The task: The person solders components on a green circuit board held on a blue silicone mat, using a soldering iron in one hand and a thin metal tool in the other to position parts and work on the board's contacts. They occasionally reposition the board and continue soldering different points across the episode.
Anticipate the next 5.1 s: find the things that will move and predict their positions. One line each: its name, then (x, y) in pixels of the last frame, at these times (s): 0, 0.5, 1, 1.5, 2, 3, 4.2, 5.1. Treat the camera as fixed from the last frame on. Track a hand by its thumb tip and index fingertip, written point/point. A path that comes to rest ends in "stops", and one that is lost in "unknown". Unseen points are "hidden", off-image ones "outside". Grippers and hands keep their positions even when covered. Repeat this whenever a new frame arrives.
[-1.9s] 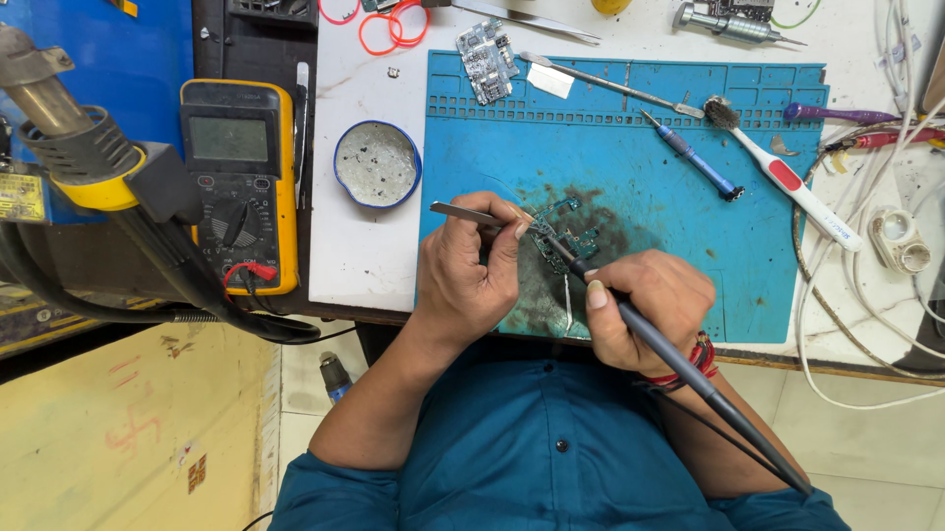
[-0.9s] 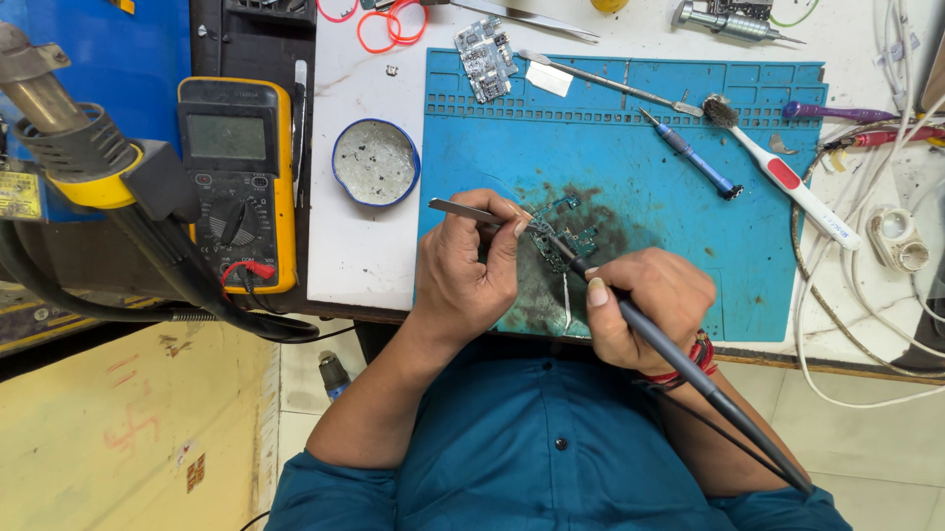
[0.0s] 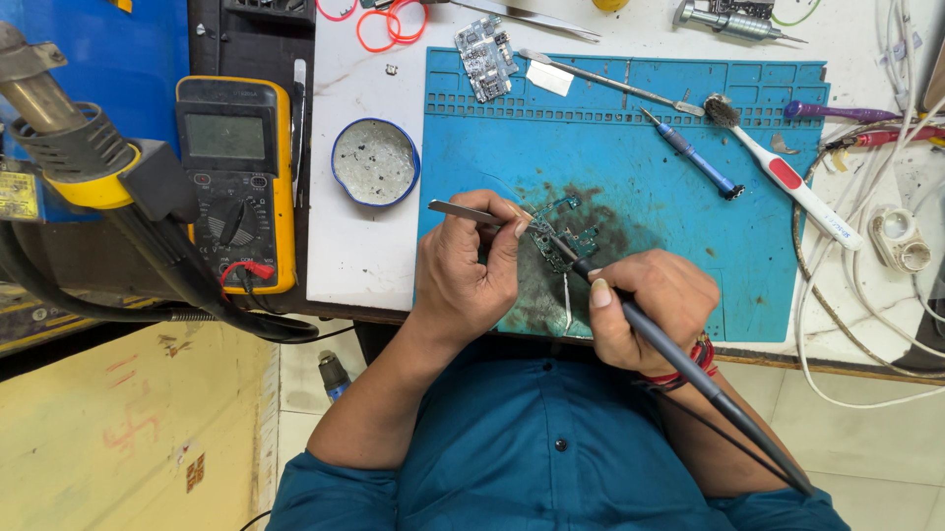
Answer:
black soldering iron: (628, 310) (628, 310) (625, 312) (628, 310) (627, 312) (625, 312) (589, 253) (642, 293)
metal tweezers: (481, 217) (481, 217) (483, 217) (482, 216) (482, 217) (483, 216) (480, 219) (456, 243)
left hand: (521, 218)/(508, 209) (521, 218)/(507, 207) (522, 217)/(508, 208) (522, 217)/(508, 208) (522, 217)/(509, 209) (522, 217)/(509, 206) (517, 219)/(502, 208) (501, 237)/(494, 223)
right hand: (599, 278)/(607, 277) (598, 279)/(604, 277) (599, 279)/(604, 276) (600, 276)/(607, 277) (599, 279)/(606, 278) (596, 281)/(602, 279) (543, 266)/(563, 202) (612, 265)/(617, 258)

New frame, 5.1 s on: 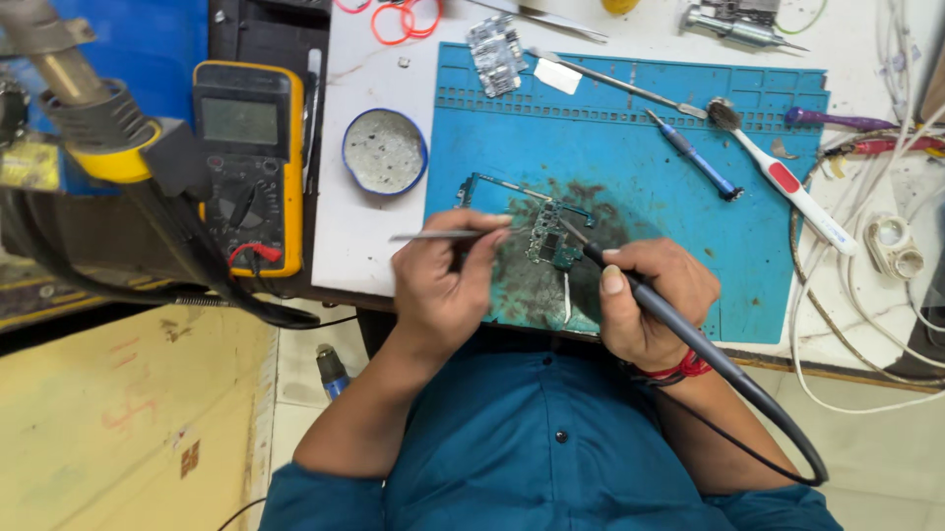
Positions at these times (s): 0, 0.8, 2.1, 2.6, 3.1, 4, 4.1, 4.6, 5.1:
metal tweezers: (459, 235) (485, 225) stops
left hand: (503, 231)/(497, 217) (524, 224)/(516, 217) stops

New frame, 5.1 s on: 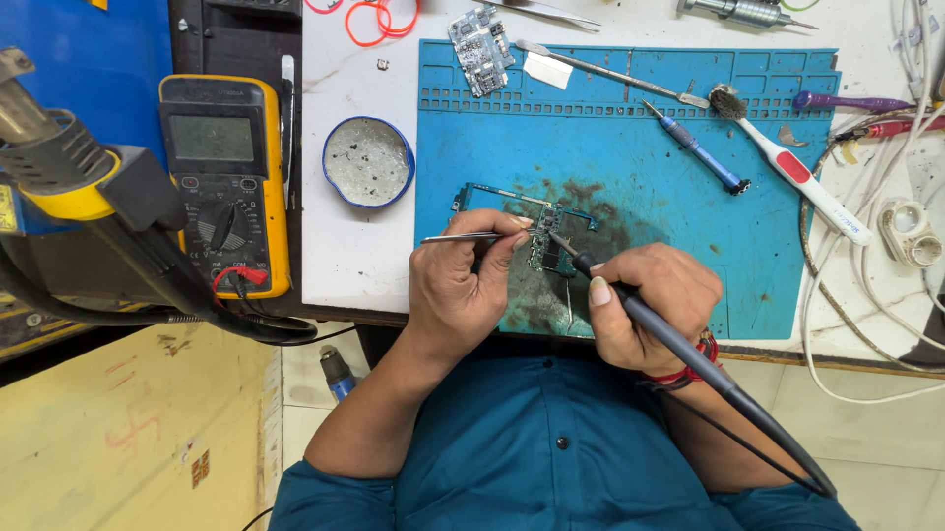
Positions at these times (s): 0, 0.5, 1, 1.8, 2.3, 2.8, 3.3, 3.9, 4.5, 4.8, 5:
black soldering iron: (628, 301) (630, 300) (628, 300) (629, 301) (628, 300) (645, 269) (640, 291) stops
right hand: (598, 274)/(610, 272) (599, 273)/(610, 271) (597, 272)/(609, 273) (598, 273)/(610, 272) (596, 273)/(609, 273) (614, 255)/(640, 236) (614, 265)/(621, 268) (607, 265)/(616, 268) stops

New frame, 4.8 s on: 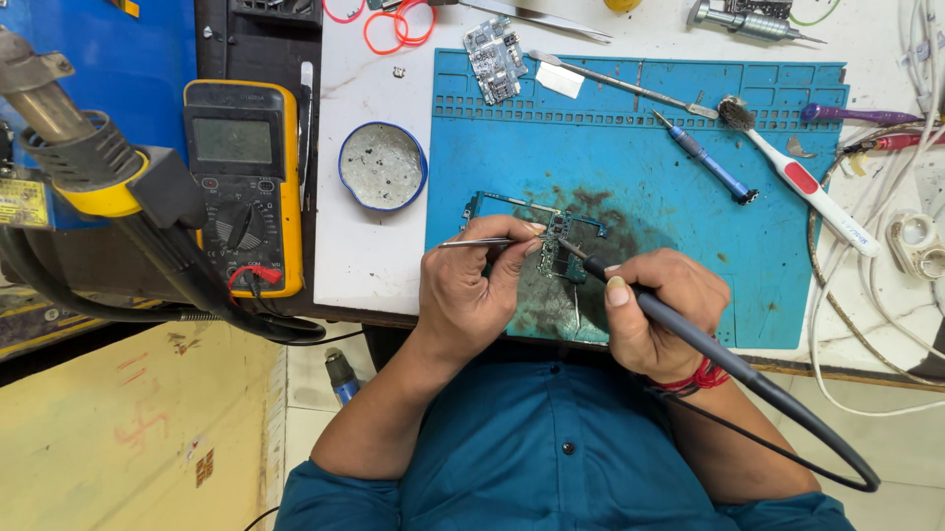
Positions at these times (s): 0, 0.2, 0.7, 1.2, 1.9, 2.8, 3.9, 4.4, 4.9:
black soldering iron: (644, 299) (645, 300) (647, 301) (644, 301) (647, 302) (650, 266) (641, 271) (634, 295) (630, 295)
metal tweezers: (493, 242) (493, 243) (493, 242) (492, 241) (492, 242) (472, 219) (459, 211) (468, 214) (470, 215)
left hand: (532, 239)/(527, 230) (533, 238)/(528, 229) (533, 237)/(528, 228) (534, 237)/(528, 228) (532, 237)/(527, 228) (510, 220)/(500, 203) (498, 211)/(486, 203) (510, 214)/(499, 209) (511, 214)/(500, 210)
right hand: (612, 274)/(624, 277) (614, 275)/(625, 277) (614, 277)/(626, 277) (614, 276)/(626, 277) (614, 277)/(624, 276) (610, 244)/(625, 220) (600, 250)/(623, 214) (605, 268)/(615, 268) (600, 267)/(609, 269)

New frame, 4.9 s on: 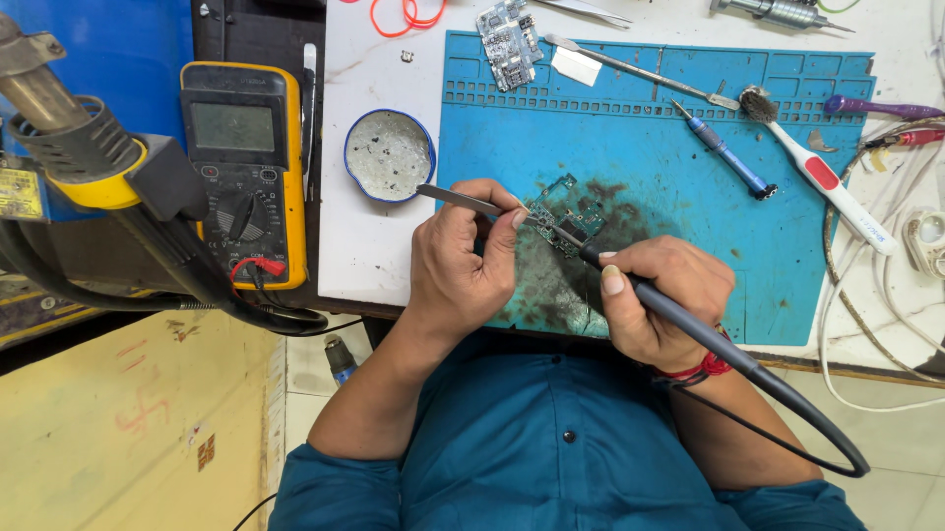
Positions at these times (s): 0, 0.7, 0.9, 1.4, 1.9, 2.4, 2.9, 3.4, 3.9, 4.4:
black soldering iron: (641, 291) (640, 289) (638, 290) (641, 290) (641, 290) (641, 291) (654, 271) (640, 294) stops
right hand: (610, 261)/(620, 263) (611, 260)/(619, 261) (610, 260)/(617, 260) (609, 259)/(617, 260) (608, 261)/(617, 262) (609, 261)/(617, 262) (608, 249)/(643, 242) (605, 272)/(615, 263) stops

